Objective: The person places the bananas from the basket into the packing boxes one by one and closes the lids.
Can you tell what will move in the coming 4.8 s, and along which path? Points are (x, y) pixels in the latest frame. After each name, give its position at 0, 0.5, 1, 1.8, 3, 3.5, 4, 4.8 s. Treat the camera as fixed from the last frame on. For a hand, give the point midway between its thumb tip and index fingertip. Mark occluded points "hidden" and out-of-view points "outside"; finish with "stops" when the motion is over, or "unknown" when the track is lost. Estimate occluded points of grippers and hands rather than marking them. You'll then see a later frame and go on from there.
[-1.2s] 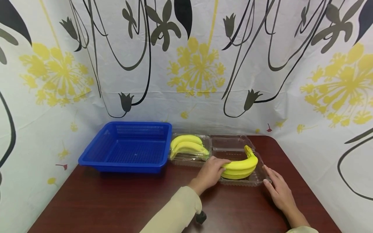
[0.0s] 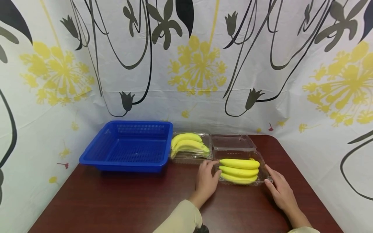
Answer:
right hand: (268, 172) (270, 172) (282, 155) (264, 142) (267, 145) (271, 144) (273, 144) (283, 150)

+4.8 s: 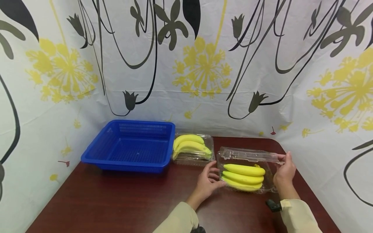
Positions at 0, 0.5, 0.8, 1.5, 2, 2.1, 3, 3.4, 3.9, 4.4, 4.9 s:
bunch of three yellow bananas: (244, 177) (244, 177) (244, 177) (244, 177) (244, 177) (244, 177) (241, 171) stops
right hand: (286, 153) (285, 159) (280, 163) (275, 168) (276, 170) (277, 170) (275, 174) (275, 174) stops

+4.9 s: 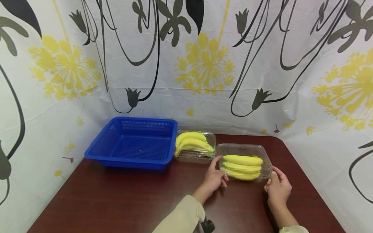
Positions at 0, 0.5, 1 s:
bunch of three yellow bananas: (242, 167) (241, 162) (240, 157)
clear plastic clamshell box: (244, 162) (243, 158) (241, 153)
right hand: (276, 170) (273, 167) (267, 163)

